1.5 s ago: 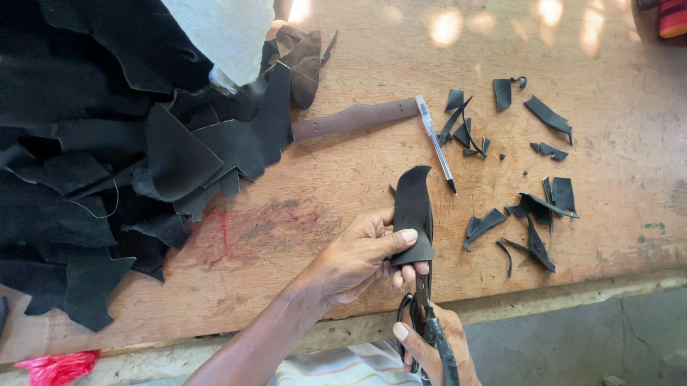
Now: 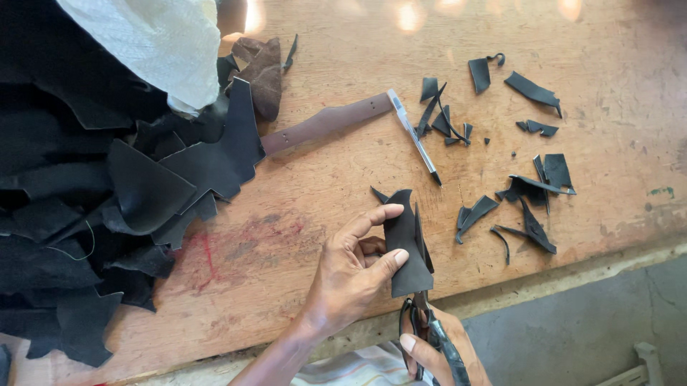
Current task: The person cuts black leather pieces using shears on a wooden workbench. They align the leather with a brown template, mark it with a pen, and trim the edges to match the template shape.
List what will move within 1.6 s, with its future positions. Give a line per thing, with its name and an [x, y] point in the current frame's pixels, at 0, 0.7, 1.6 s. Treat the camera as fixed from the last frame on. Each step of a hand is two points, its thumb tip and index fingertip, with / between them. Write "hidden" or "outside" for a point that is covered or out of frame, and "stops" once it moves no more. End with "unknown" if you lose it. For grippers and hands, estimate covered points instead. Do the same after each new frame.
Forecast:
black leather piece: [406, 244] [405, 243] [419, 259]
left hand: [405, 256]/[400, 211] [404, 255]/[398, 208] [419, 277]/[415, 222]
right hand: [407, 340]/[410, 342] [403, 338]/[409, 342] [405, 330]/[407, 325]

